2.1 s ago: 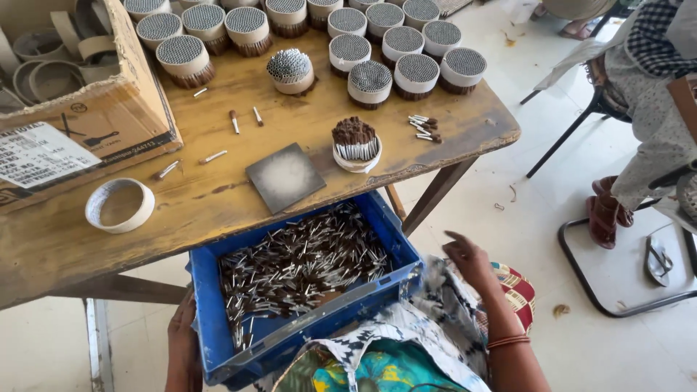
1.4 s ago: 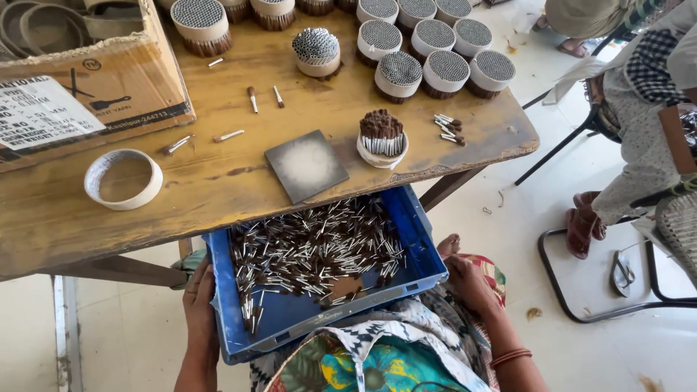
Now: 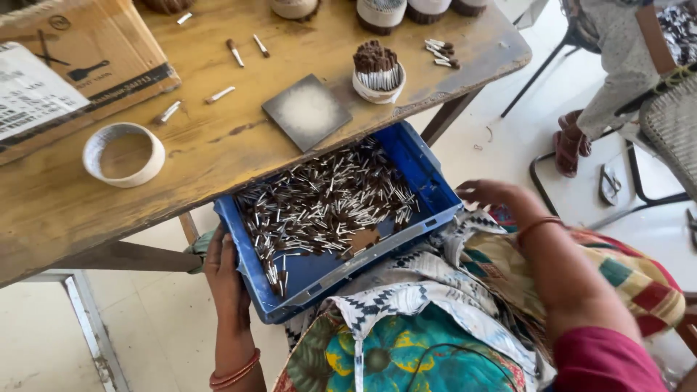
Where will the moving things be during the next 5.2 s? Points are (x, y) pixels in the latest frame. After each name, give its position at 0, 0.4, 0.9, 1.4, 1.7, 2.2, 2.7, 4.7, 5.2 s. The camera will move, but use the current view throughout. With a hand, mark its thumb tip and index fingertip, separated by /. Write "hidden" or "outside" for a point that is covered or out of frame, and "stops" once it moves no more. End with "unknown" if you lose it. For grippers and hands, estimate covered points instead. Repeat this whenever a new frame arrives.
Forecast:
blue plastic crate of brush tips: (332, 216) (338, 212) (349, 215) (362, 207) (371, 208) (371, 208) stops
left hand: (226, 239)/(225, 223) (223, 237)/(222, 222) (242, 228)/(239, 215) (258, 237)/(247, 221) outside (361, 372)/(364, 363) outside/(364, 360) unknown
right hand: (460, 195)/(460, 196) (431, 196)/(426, 197) (428, 173)/(428, 152) (449, 195)/(461, 160) stops

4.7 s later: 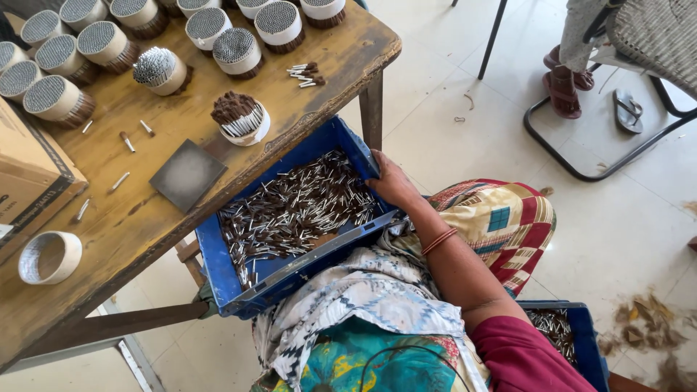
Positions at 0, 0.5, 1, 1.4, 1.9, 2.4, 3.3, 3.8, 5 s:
handful of small brown brush tips: hidden hidden hidden (298, 206) (307, 183) (301, 181) (297, 184) (307, 208) (302, 195)
right hand: (367, 182)/(373, 148) (369, 183)/(372, 147) (313, 201)/(294, 167) (320, 243)/(308, 198) (316, 194)/(317, 187) (312, 203)/(312, 178) (311, 186)/(307, 174) (313, 194)/(308, 186) (313, 195)/(307, 193)

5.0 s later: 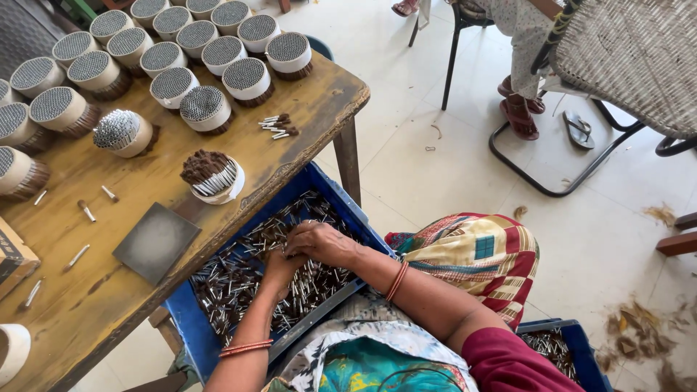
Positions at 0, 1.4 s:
right hand: (294, 253)/(288, 251) (291, 252)/(281, 222)

